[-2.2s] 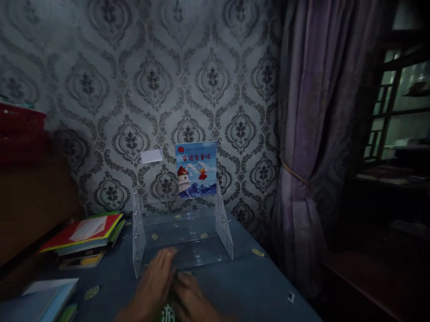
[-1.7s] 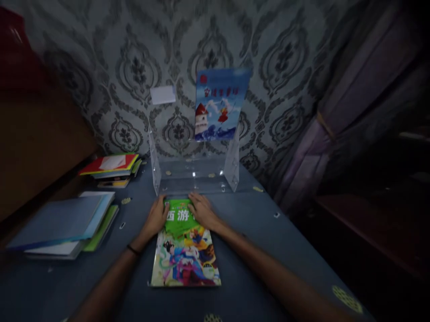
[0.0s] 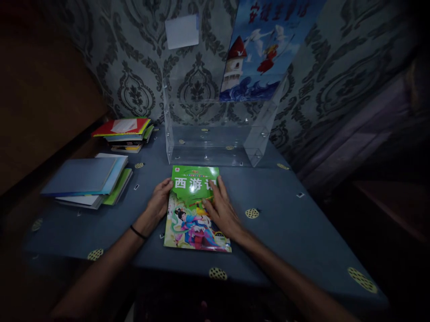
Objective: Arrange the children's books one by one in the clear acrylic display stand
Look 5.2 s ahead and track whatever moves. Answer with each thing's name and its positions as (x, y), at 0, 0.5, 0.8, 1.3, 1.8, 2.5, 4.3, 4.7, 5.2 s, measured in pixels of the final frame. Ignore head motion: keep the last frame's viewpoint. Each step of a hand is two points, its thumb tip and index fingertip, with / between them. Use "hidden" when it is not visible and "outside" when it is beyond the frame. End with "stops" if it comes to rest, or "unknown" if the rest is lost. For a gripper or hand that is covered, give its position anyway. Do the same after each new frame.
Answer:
green Journey to the West book: (197, 207) (198, 205) (199, 208) (199, 206) (200, 206) (200, 205) (204, 208) (207, 208) (223, 200)
left hand: (178, 181)/(177, 181) (176, 175)/(178, 174) (179, 174)/(190, 178) (173, 174)/(183, 178) (174, 173)/(183, 177) (177, 173)/(185, 179) (201, 189)/(193, 175) (183, 173)/(184, 177) (200, 173)/(199, 173)
right hand: (205, 199)/(209, 179) (215, 177)/(211, 180) (213, 176)/(203, 178) (217, 174)/(208, 174) (219, 173)/(205, 173) (220, 170)/(204, 172) (218, 183)/(214, 177) (236, 166)/(224, 170) (262, 169)/(237, 162)

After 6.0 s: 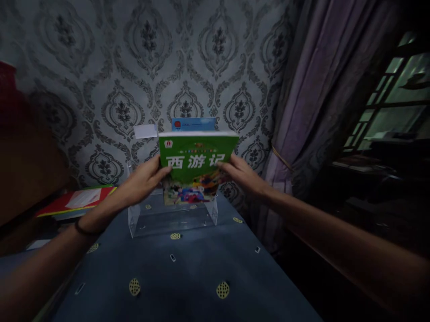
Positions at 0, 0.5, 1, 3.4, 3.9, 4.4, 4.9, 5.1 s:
green Journey to the West book: (195, 172) (197, 219) (195, 235) (194, 165) stops
left hand: (172, 167)/(175, 161) (178, 209)/(181, 199) unknown
right hand: (214, 163)/(207, 157) (217, 208)/(211, 201) (214, 225)/(207, 210) (210, 158)/(206, 150) (212, 161)/(211, 159) (211, 165)/(210, 163) (211, 161)/(210, 165) (210, 161)/(210, 164)

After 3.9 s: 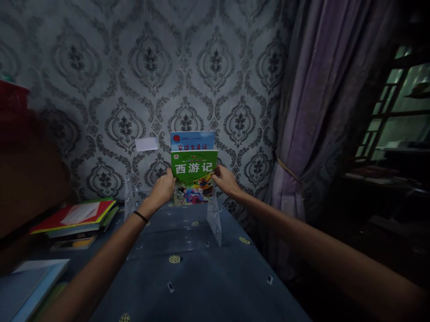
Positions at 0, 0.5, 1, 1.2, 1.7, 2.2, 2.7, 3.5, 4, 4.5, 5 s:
thin grey-blue notebook: (15, 295) (15, 295) (15, 295) (15, 295) (15, 295) (15, 295) (15, 295) (15, 295) (15, 295) outside outside
left hand: (173, 179)/(173, 176) (172, 181)/(172, 176) (173, 177)/(172, 174) (172, 176)/(173, 175) (172, 175)/(173, 176) (173, 177)/(174, 177) (172, 178)/(173, 179) (150, 273)/(154, 262) (70, 314)/(80, 305) outside outside
right hand: (212, 175)/(211, 172) (211, 179)/(211, 176) (211, 174)/(210, 179) (210, 175)/(211, 178) (211, 174)/(211, 177) (211, 176)/(212, 179) (212, 176)/(211, 178) (187, 262)/(188, 269) (144, 280)/(148, 272) (134, 293)/(143, 275) (132, 298)/(138, 291)

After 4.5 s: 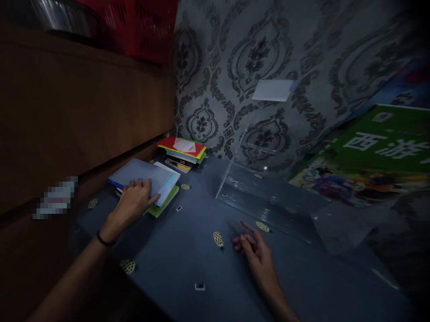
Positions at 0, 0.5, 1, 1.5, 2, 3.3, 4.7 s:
thin grey-blue notebook: (140, 177) (136, 179) (135, 182) (185, 242) (255, 241) (227, 256) (214, 255)
left hand: (157, 193)/(149, 183) (143, 203)/(151, 193) (123, 210)/(142, 199) (222, 286)/(222, 285) (285, 240)/(273, 257) (241, 242)/(235, 226) (228, 224)/(237, 220)
right hand: (239, 233)/(239, 223) (239, 236)/(233, 231) (237, 238)/(230, 234) (221, 261)/(213, 243) (252, 269)/(239, 254) (269, 242)/(265, 232) (274, 249)/(264, 235)

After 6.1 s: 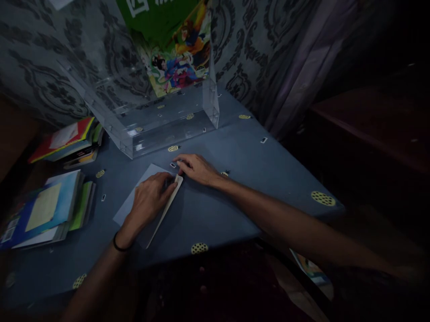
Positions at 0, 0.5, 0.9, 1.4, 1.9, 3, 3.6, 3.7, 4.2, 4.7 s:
thin grey-blue notebook: (146, 203) (147, 204) (147, 204) (151, 204) (152, 197) (150, 199) (151, 199) (154, 198) (150, 200) (150, 192)
left hand: (175, 182)/(174, 179) (176, 184)/(174, 181) (175, 189)/(173, 181) (137, 196)/(139, 189) (159, 214)/(159, 202) (168, 226)/(172, 219) (152, 218)/(158, 211) (139, 204)/(138, 193) unknown
right hand: (177, 163)/(169, 162) (178, 160)/(169, 158) (174, 171)/(167, 171) (171, 175)/(164, 175) (169, 170)/(161, 168) (167, 189)/(161, 176) (173, 229)/(159, 182) (173, 230)/(159, 183) (175, 229)/(157, 185) (167, 215)/(157, 172)

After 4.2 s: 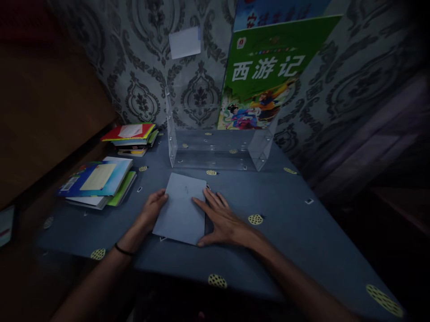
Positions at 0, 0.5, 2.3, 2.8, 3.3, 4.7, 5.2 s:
thin grey-blue notebook: (181, 208) (187, 202) (202, 185) (204, 179) (206, 173) (222, 160) (267, 63)
right hand: (197, 247)/(191, 198) (195, 229)/(198, 187) (223, 195)/(220, 195) (226, 185)/(226, 188) (226, 179)/(229, 181) (247, 163)/(243, 168) (308, 68)/(300, 69)

